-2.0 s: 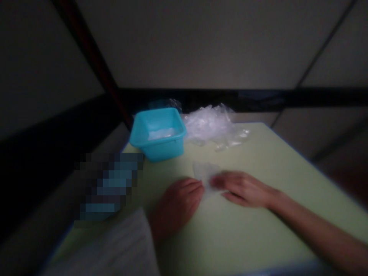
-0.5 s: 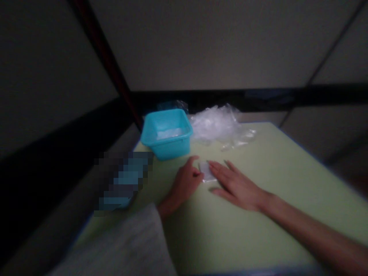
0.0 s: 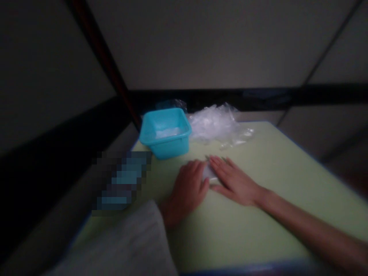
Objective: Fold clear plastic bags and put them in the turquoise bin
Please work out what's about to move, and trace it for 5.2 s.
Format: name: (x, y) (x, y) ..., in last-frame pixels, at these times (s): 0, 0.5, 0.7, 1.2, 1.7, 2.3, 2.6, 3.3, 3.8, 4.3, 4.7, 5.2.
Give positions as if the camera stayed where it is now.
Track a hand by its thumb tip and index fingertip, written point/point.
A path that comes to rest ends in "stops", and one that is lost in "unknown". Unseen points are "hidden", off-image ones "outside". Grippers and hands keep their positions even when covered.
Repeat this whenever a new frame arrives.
small folded clear plastic bag: (209, 170) (212, 171) (212, 171) (212, 170) (211, 169) (219, 175) (217, 177) (216, 178) (219, 177) (222, 178) (222, 179) (235, 166)
turquoise plastic bin: (166, 133) (166, 133) (166, 133) (166, 133) (166, 133) (166, 133) (166, 133) (166, 133) (166, 133) (164, 131) (166, 131) (174, 128)
left hand: (206, 179)/(208, 166) (222, 191)/(212, 169) (221, 191)/(213, 169) (212, 194)/(211, 170) (210, 188)/(209, 167) (210, 174)/(211, 184) (210, 175)/(212, 181) (207, 167)/(207, 180) (200, 166)/(200, 169) (175, 150)/(173, 146) (176, 150)/(172, 150) (176, 150)/(178, 152)
right hand: (212, 190)/(209, 162) (213, 193)/(209, 165) (212, 192)/(208, 166) (217, 189)/(209, 164) (222, 178)/(217, 179) (222, 167)/(223, 155) (221, 171)/(218, 167) (220, 173)/(217, 169) (222, 172)/(220, 169) (223, 172)/(221, 170) (222, 172)/(221, 171) (237, 160)/(236, 158)

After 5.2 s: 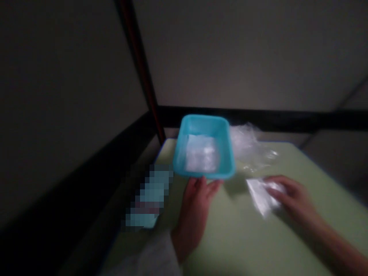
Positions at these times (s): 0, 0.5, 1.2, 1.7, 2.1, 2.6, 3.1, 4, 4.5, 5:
small folded clear plastic bag: (265, 195) (286, 165) (252, 174) (245, 183) (244, 183) (244, 186) (242, 187) (249, 187) (240, 185) (236, 186)
turquoise plastic bin: (204, 150) (251, 177) (255, 185) (257, 188) (258, 187) (260, 189) (260, 189) (257, 187) (257, 187) (253, 187)
left hand: (209, 175)/(208, 175) (230, 198)/(228, 196) (229, 199)/(227, 201) (229, 198)/(228, 202) (229, 199)/(229, 203) (230, 199)/(229, 204) (230, 200)/(229, 204) (228, 195)/(229, 198) (230, 197)/(229, 200) (229, 197)/(227, 197)
right hand: (267, 189)/(265, 185) (296, 165)/(285, 151) (279, 175)/(249, 163) (264, 180)/(239, 173) (261, 175)/(241, 170) (257, 177)/(254, 182) (258, 174)/(253, 179) (289, 174)/(284, 184) (268, 191)/(269, 198) (258, 194)/(258, 196)

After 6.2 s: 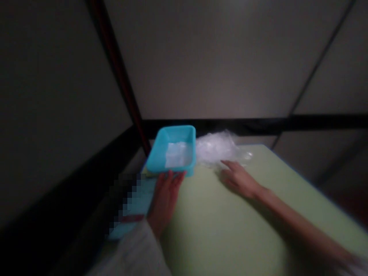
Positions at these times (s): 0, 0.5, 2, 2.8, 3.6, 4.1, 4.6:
large clear plastic bag: (235, 159) (234, 163) (218, 197) (214, 200) (225, 226) (231, 236) (236, 235)
left hand: (174, 170)/(170, 172) (174, 171)/(171, 172) (211, 218)/(218, 207) (204, 194)/(199, 197) (199, 193)/(196, 184) (196, 201)/(193, 179) (198, 201)/(204, 194)
right hand: (227, 180)/(221, 174) (226, 185)/(221, 181) (223, 230)/(215, 218) (236, 194)/(226, 181) (233, 187)/(226, 185) (240, 189)/(232, 163) (225, 213)/(213, 192)

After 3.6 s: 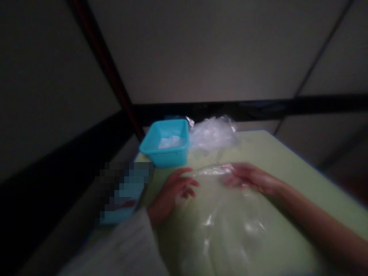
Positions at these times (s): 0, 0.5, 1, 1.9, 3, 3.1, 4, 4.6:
large clear plastic bag: (221, 211) (228, 220) (233, 219) (222, 209) (227, 210) stops
left hand: (194, 178)/(191, 170) (192, 186)/(189, 166) (193, 186)/(200, 179) (192, 182)/(191, 168) (203, 197)/(199, 174) (203, 197)/(199, 173) (206, 197)/(205, 175) (204, 194)/(201, 171)
right hand: (230, 172)/(223, 170) (239, 173)/(231, 148) (222, 198)/(209, 177) (229, 179)/(228, 158) (228, 193)/(220, 167) (229, 192)/(222, 167) (219, 190)/(213, 167) (234, 178)/(230, 157)

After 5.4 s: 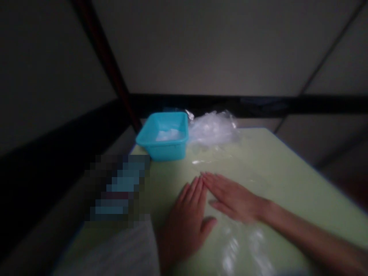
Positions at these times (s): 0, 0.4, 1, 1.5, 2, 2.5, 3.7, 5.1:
large clear plastic bag: (228, 205) (227, 204) (224, 200) (217, 197) (217, 192) (216, 193) (216, 192) (221, 194)
left hand: (215, 223)/(209, 190) (215, 222)/(210, 190) (205, 209)/(206, 179) (224, 260)/(235, 210) outside/(257, 273) outside/(251, 255) outside/(258, 266) (220, 272)/(231, 217)
right hand: (212, 208)/(203, 180) (229, 192)/(220, 169) (236, 183)/(230, 162) (234, 182)/(230, 162) (238, 177)/(232, 159) (236, 180)/(227, 160) (239, 205)/(225, 175) (247, 172)/(241, 152)

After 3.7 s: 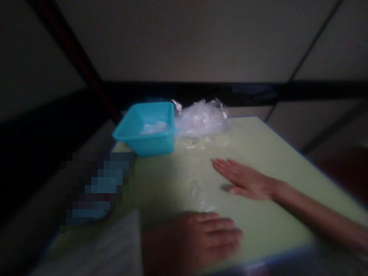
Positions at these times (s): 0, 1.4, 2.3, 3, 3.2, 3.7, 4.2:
left hand: outside/(247, 251) (210, 262)/(222, 207) (191, 218)/(177, 220) (210, 224)/(205, 231) outside/(243, 273) outside outside
right hand: (229, 194)/(215, 166) (238, 161)/(232, 142) (213, 218)/(194, 182) (236, 165)/(225, 147) (232, 172)/(219, 152) (220, 238)/(196, 196) (233, 175)/(224, 153)

